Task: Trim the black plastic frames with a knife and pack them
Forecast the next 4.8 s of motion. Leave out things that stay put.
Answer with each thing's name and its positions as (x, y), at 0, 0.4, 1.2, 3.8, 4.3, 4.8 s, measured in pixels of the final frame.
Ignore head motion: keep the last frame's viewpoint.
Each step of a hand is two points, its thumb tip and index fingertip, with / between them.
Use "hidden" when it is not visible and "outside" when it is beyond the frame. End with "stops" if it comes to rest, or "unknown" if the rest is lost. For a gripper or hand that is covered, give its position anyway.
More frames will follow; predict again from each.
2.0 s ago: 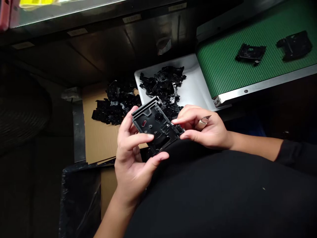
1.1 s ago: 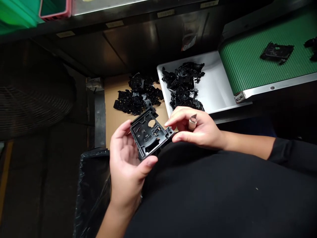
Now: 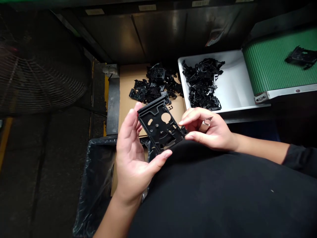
cream-handled trimming knife: (205, 125) (200, 120) (193, 128) (169, 133) (195, 59) (198, 72)
black plastic frame: (161, 126) (156, 124) (138, 137) hidden hidden hidden
left hand: (175, 153)/(134, 109) (169, 154)/(134, 112) (161, 170)/(106, 130) unknown
right hand: (184, 140)/(181, 128) (178, 139)/(175, 126) (167, 152)/(163, 137) (163, 144)/(169, 137) (184, 64)/(183, 65) outside

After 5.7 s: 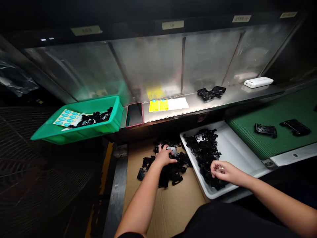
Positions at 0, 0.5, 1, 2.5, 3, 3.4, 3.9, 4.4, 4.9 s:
cream-handled trimming knife: (220, 169) (220, 176) (224, 176) (225, 171) (225, 172) (222, 172) (224, 168) (230, 169) (230, 173)
thin metal pin: (212, 172) (211, 178) (213, 178) (214, 172) (214, 173) (211, 174) (215, 172) (221, 173) (221, 179)
pile of black plastic frames: (166, 165) (164, 169) hidden hidden (165, 175) (165, 177) (166, 176) stops
left hand: (174, 159)/(172, 153) (179, 187)/(176, 175) unknown
right hand: (213, 174)/(214, 175) (212, 181)/(214, 182) (213, 179)/(216, 180) (215, 174)/(218, 176) (214, 174)/(217, 176) (212, 176)/(214, 177) (215, 175)/(217, 175) (224, 177)/(224, 176) (224, 183)/(224, 181)

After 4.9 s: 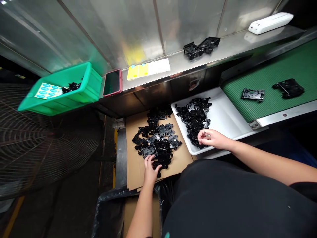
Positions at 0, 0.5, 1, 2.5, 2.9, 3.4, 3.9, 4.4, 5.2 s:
cream-handled trimming knife: (208, 135) (214, 135) (268, 114) outside outside outside outside outside (311, 99)
thin metal pin: (198, 139) (203, 139) (254, 113) outside outside outside outside outside (288, 101)
black plastic frame: (253, 95) (253, 95) (253, 95) (234, 105) (163, 119) hidden hidden hidden hidden
black plastic frame: (289, 88) (289, 88) (289, 88) (289, 88) (289, 88) (289, 88) (295, 82) outside (272, 96)
left hand: (159, 165)/(154, 158) (158, 169)/(147, 162) (193, 129)/(185, 119) (243, 113)/(233, 91) (166, 116)/(159, 115) (251, 92)/(245, 80) (301, 96)/(292, 64) outside (277, 110)/(280, 74)
right hand: (200, 143)/(201, 142) (205, 141)/(206, 140) (255, 115)/(256, 115) outside outside outside outside outside (291, 100)/(290, 102)

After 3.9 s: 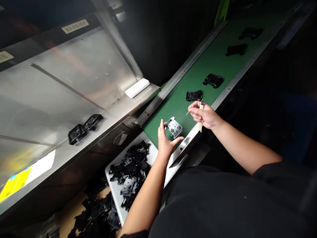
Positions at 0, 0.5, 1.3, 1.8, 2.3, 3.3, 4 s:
cream-handled trimming knife: (201, 116) (184, 129) (149, 177) (149, 177) (176, 150) (240, 88) (204, 119)
thin metal pin: (188, 113) (167, 144) (134, 187) (135, 185) (162, 155) (220, 91) (185, 121)
black plastic frame: (173, 128) (165, 137) (140, 169) (95, 198) hidden hidden hidden
black plastic frame: (194, 96) (194, 96) (194, 96) (194, 96) (194, 96) (199, 101) (160, 152)
left hand: (183, 137)/(161, 118) (178, 145)/(149, 126) (152, 177)/(126, 158) (101, 196)/(92, 195) (131, 148)/(130, 144) (208, 113)/(189, 88) (173, 163)/(137, 151)
right hand: (189, 111)/(191, 110) (168, 141)/(169, 139) (136, 184)/(136, 187) (133, 185)/(140, 180) (161, 156)/(166, 154) (223, 90)/(225, 89) (188, 120)/(190, 120)

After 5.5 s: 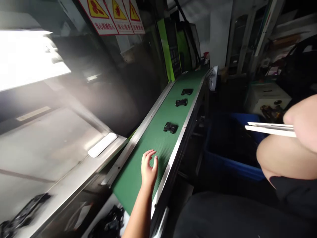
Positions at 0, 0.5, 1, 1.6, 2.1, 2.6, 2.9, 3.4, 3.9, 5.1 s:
cream-handled trimming knife: hidden hidden hidden (167, 172) outside outside outside outside outside (232, 146)
thin metal pin: hidden hidden hidden (149, 198) outside outside outside outside outside (216, 148)
black plastic frame: (171, 128) (169, 130) (169, 131) (144, 187) outside outside outside outside outside hidden
left hand: (156, 157)/(156, 154) (169, 135)/(164, 130) (174, 136)/(160, 125) (161, 192)/(128, 177) outside outside outside outside outside (181, 108)/(170, 104)

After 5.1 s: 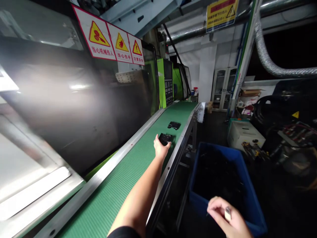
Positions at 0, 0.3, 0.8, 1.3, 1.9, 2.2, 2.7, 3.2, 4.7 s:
cream-handled trimming knife: (228, 214) (214, 215) outside hidden hidden outside (222, 190) (228, 178) hidden
thin metal pin: (208, 214) (195, 209) outside hidden hidden outside (206, 182) (213, 174) hidden
black plastic frame: (166, 139) (157, 172) outside hidden hidden hidden hidden hidden hidden
left hand: (169, 142)/(158, 134) (159, 186)/(142, 164) unknown
right hand: (210, 208)/(210, 215) (198, 203)/(199, 209) outside unknown

